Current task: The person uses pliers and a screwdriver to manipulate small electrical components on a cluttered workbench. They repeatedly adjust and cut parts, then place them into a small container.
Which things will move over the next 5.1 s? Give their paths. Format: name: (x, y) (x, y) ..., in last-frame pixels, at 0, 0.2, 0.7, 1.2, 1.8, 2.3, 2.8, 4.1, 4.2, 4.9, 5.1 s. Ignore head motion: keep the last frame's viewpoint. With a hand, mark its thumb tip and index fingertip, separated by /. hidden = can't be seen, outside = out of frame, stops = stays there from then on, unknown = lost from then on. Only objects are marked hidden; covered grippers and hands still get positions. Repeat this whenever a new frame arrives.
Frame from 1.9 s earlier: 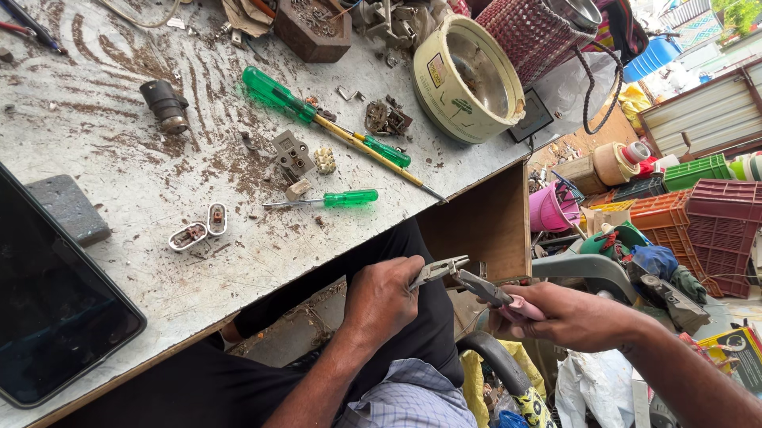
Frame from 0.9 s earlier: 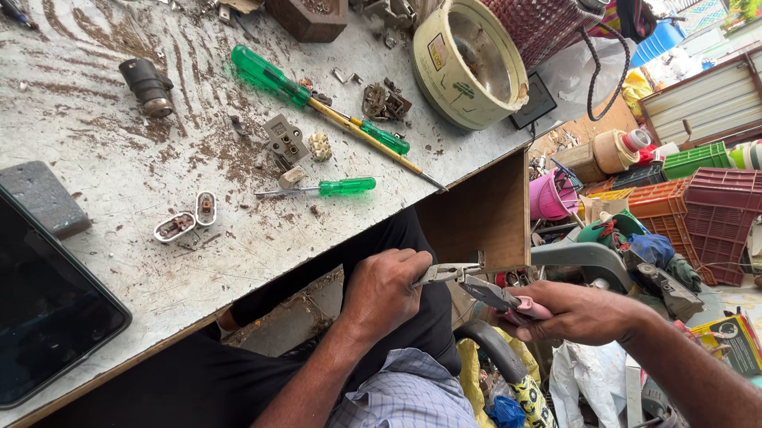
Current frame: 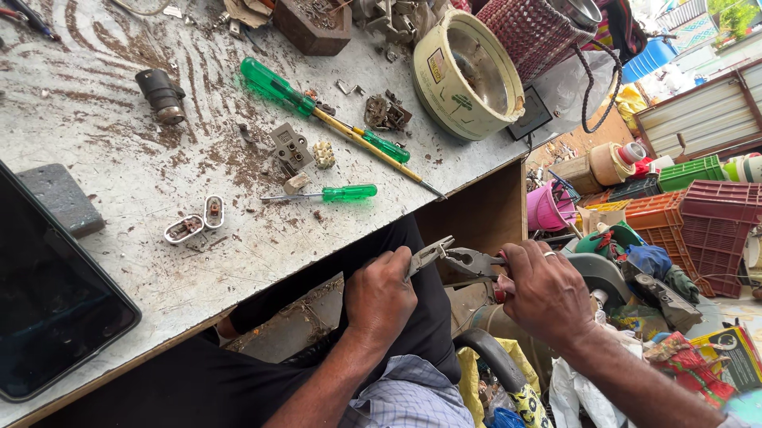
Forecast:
pink-handled pliers: (498, 267) (490, 257) (490, 283) (497, 290) (504, 299) (505, 298) (498, 287) (504, 291) (504, 296) (508, 302) (510, 299)
small metal electrical contact: (443, 250) (437, 242) (444, 250) (444, 252) (448, 262) (450, 262) (448, 254) (447, 252) (447, 255) (452, 266) (454, 265)
right hand: (503, 278)/(511, 254) (498, 269)/(512, 246) (492, 299)/(481, 265) (499, 317)/(486, 301) (510, 339)/(490, 328) (508, 334)/(490, 315) (501, 299)/(497, 285) (505, 303)/(494, 279) (502, 312)/(493, 302) (508, 335)/(502, 332) (507, 328)/(505, 325)

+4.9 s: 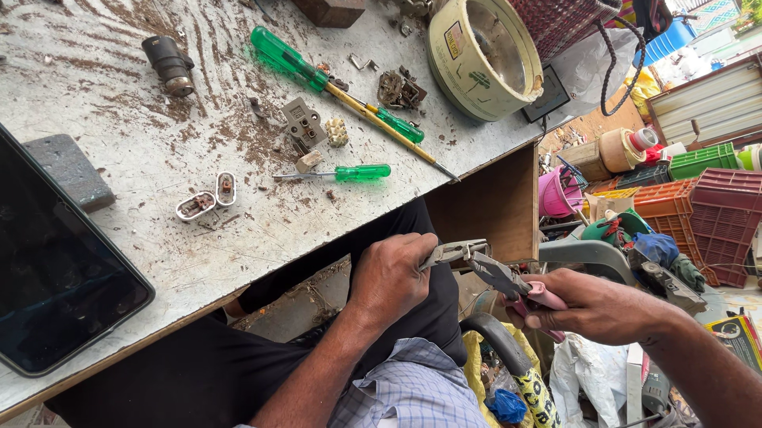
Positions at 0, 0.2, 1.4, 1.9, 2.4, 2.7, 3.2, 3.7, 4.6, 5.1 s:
grey metal pliers: (443, 253) (444, 252) (433, 241) (438, 246) (440, 245) (437, 242) (432, 239) (441, 245) (445, 246) (431, 236)
pink-handled pliers: (523, 290) (524, 288) (508, 276) (520, 277) (521, 273) (516, 253) (513, 240) (522, 266) (523, 270) (515, 237)
small metal electrical contact: (467, 252) (468, 251) (455, 228) (460, 239) (462, 240) (458, 232) (453, 228) (464, 239) (468, 244) (450, 224)
right hand: (521, 323)/(514, 320) (520, 316)/(517, 313) (507, 298)/(494, 284) (514, 305)/(503, 300) (517, 288)/(518, 287) (536, 269)/(526, 243) (530, 246)/(537, 213) (525, 276)/(510, 257) (522, 288)/(520, 276) (518, 244)/(532, 209)

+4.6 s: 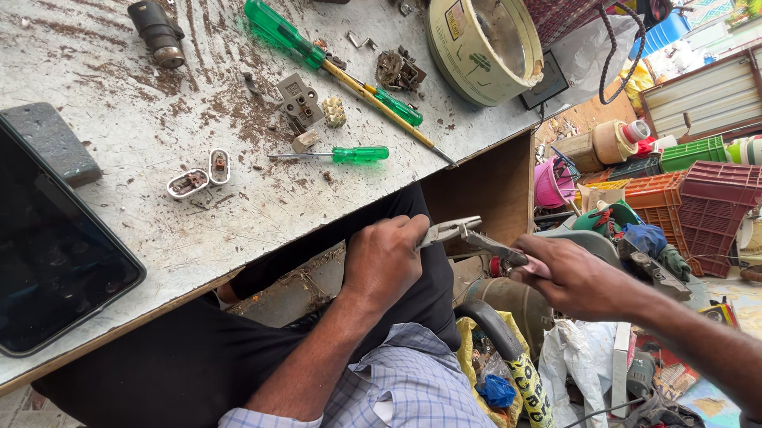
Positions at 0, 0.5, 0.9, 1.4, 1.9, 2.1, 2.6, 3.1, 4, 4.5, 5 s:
grey metal pliers: (441, 232) (427, 223) (430, 226) (436, 232) (438, 233) (438, 234) (438, 234) (436, 228) (437, 226) (432, 229) (427, 225)
pink-handled pliers: (518, 257) (511, 224) (507, 244) (519, 257) (521, 260) (520, 261) (520, 262) (514, 252) (508, 189) (467, 129) (458, 115)
small metal electrical contact: (463, 231) (446, 210) (452, 217) (459, 227) (461, 229) (461, 231) (461, 232) (458, 225) (460, 214) (454, 219) (447, 212)
right hand: (516, 275)/(515, 263) (514, 230)/(528, 195) (512, 253)/(501, 226) (517, 277)/(513, 277) (520, 283)/(516, 286) (518, 288)/(513, 285) (517, 292)/(511, 287) (519, 263)/(510, 247) (497, 208)/(508, 181) (454, 147)/(479, 123) (448, 133)/(473, 109)

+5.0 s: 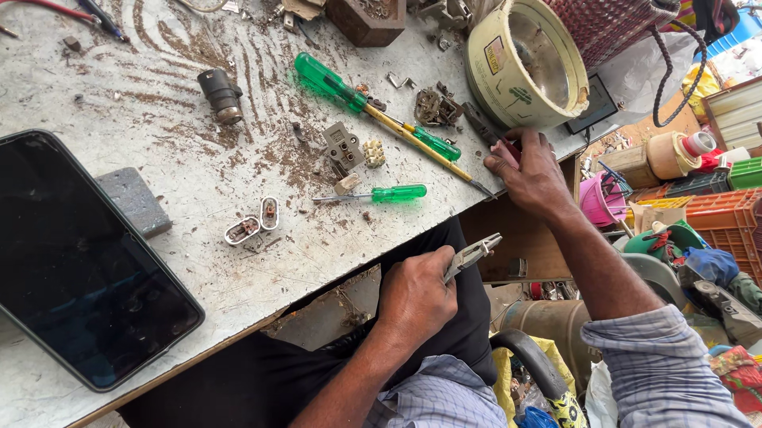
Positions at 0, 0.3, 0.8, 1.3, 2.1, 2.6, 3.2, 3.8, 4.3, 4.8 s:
grey metal pliers: (464, 258) (463, 256) (458, 250) (457, 247) (458, 254) (432, 265) (444, 268) (455, 271) (419, 272) (366, 284)
pink-handled pliers: (498, 143) (501, 142) (514, 139) stops
left hand: (451, 277)/(444, 275) (448, 273)/(442, 277) (445, 268)/(438, 271) (435, 259)/(434, 262) (434, 265)/(437, 265) (436, 271)/(429, 253) (443, 280)/(430, 274) (452, 289)/(444, 289) (425, 295)/(412, 297) (381, 296)/(361, 294)
right hand: (487, 162)/(513, 136) (491, 159)/(516, 134) (503, 238)/(504, 231) (495, 240)/(484, 253) (496, 240)/(486, 255) (447, 254)/(445, 242) (393, 224)/(397, 203) (506, 139)/(506, 127) (499, 132)/(505, 125) (446, 198)/(454, 190)

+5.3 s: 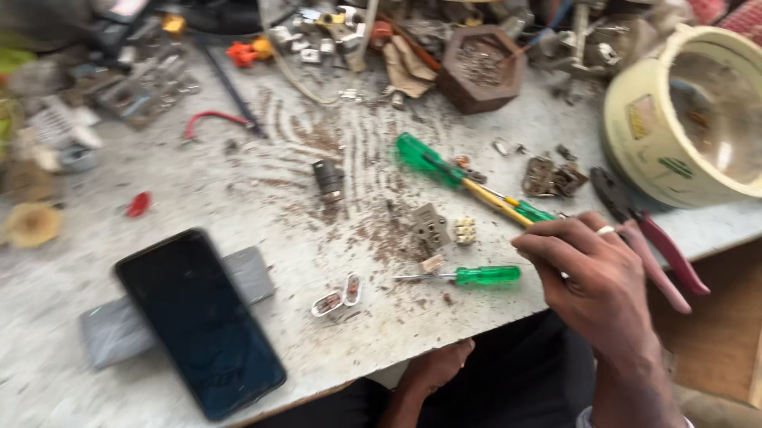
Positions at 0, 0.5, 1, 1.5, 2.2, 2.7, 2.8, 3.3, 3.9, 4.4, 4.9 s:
grey metal pliers: (460, 342) (471, 342) (484, 343) (487, 347) (488, 339) hidden hidden hidden hidden hidden hidden
left hand: (471, 342)/(468, 335) (500, 347)/(494, 333) (502, 383)/(491, 364) (501, 366)/(501, 378) (502, 347)/(499, 365) (478, 344)/(479, 331) (477, 342)/(474, 327) (475, 346)/(467, 334) (476, 340)/(468, 314) (473, 346)/(467, 344) (476, 349)/(467, 350)
right hand: (527, 255)/(520, 243) (546, 315)/(555, 311) (511, 323)/(512, 311) (512, 325)/(519, 318) (543, 252)/(527, 235) (554, 238)/(561, 222) (558, 251)/(568, 244) (459, 297)/(462, 278) (410, 296)/(408, 285) (398, 279)/(374, 270) (405, 295)/(370, 271)

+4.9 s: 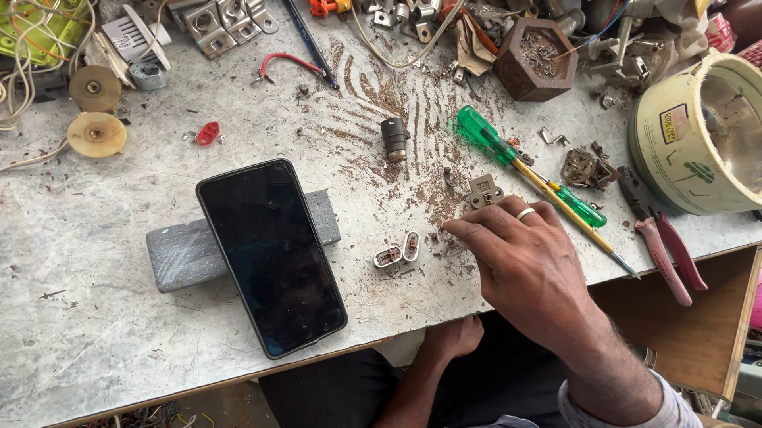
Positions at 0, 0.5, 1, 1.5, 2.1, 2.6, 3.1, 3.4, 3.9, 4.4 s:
left hand: (473, 329)/(463, 329) (473, 322)/(468, 313) (471, 322)/(467, 304) (483, 317)/(473, 291) (484, 309)/(475, 273) (476, 319)/(473, 295) (474, 333)/(466, 333) (471, 328)/(464, 321) (489, 317)/(476, 277) (475, 324)/(472, 307)
right hand: (479, 248)/(449, 220) (461, 253)/(459, 225) (452, 244)/(447, 215) (450, 263)/(442, 220) (448, 282)/(424, 259) (449, 279)/(431, 261) (602, 209)/(595, 195) (525, 220)/(500, 230) (390, 286)/(392, 269) (512, 248)/(497, 258)

